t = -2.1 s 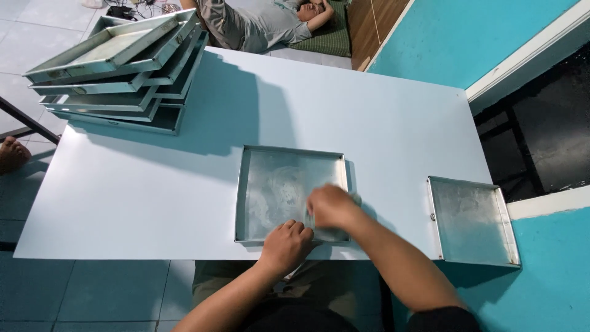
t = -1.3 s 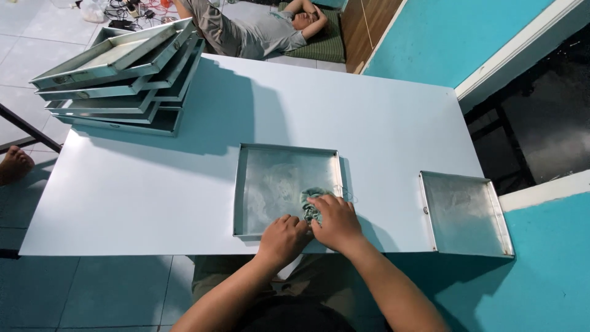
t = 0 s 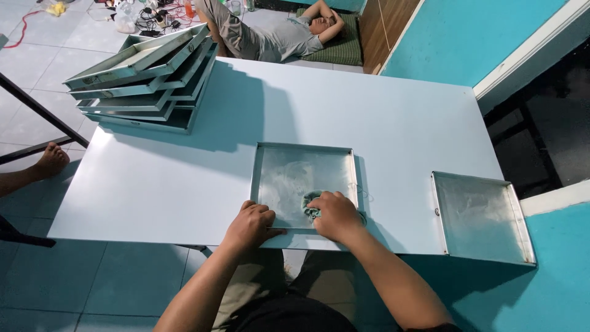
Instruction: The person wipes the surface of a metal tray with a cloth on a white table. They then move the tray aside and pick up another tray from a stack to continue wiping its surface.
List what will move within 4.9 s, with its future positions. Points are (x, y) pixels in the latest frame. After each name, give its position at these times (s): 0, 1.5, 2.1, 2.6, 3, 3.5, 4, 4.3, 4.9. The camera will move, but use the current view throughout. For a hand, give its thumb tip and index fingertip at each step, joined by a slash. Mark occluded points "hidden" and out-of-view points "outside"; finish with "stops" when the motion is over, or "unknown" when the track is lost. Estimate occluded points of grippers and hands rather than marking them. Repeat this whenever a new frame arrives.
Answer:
crumpled green cloth: (315, 206) (285, 207) (290, 208) (327, 211) (282, 204) (287, 205) (328, 210) (280, 204) (279, 208)
left hand: (278, 229)/(269, 226) (277, 231)/(272, 226) (276, 230)/(272, 225) (274, 230)/(269, 226) (274, 227)/(271, 223) (276, 229)/(272, 225) (277, 230)/(271, 225) (276, 230)/(273, 223) (254, 207)/(251, 212)
right hand: (320, 219)/(311, 208) (292, 226)/(282, 224) (298, 228)/(287, 222) (338, 223)/(326, 219) (291, 225)/(280, 220) (298, 228)/(282, 220) (340, 224)/(329, 219) (290, 223)/(278, 218) (291, 228)/(275, 222)

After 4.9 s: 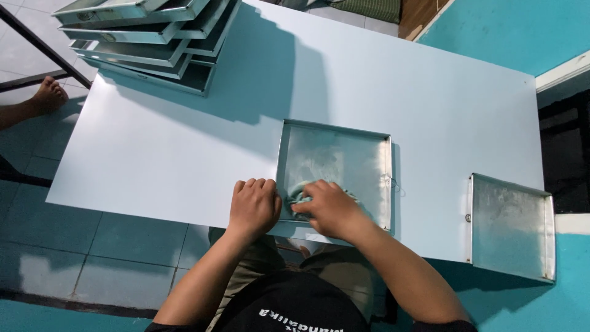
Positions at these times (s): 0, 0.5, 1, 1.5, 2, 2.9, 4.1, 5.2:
crumpled green cloth: (302, 196) (335, 208) (298, 191) (339, 205) (332, 198) (351, 202) (318, 204) (295, 201)
right hand: (313, 220)/(296, 211) (346, 228)/(337, 223) (297, 206)/(286, 201) (351, 217)/(334, 212) (324, 207)/(323, 210) (363, 216)/(347, 213) (320, 215)/(313, 220) (303, 219)/(294, 217)

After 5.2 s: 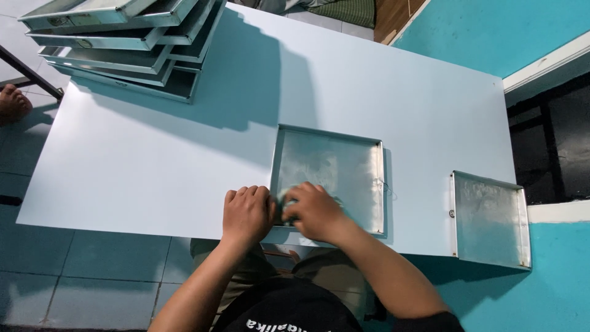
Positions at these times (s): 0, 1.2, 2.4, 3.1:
crumpled green cloth: (289, 205) (354, 214) (297, 201) (323, 209)
right hand: (298, 223)/(289, 221) (363, 229)/(356, 230) (297, 218)/(291, 219) (325, 222)/(318, 225)

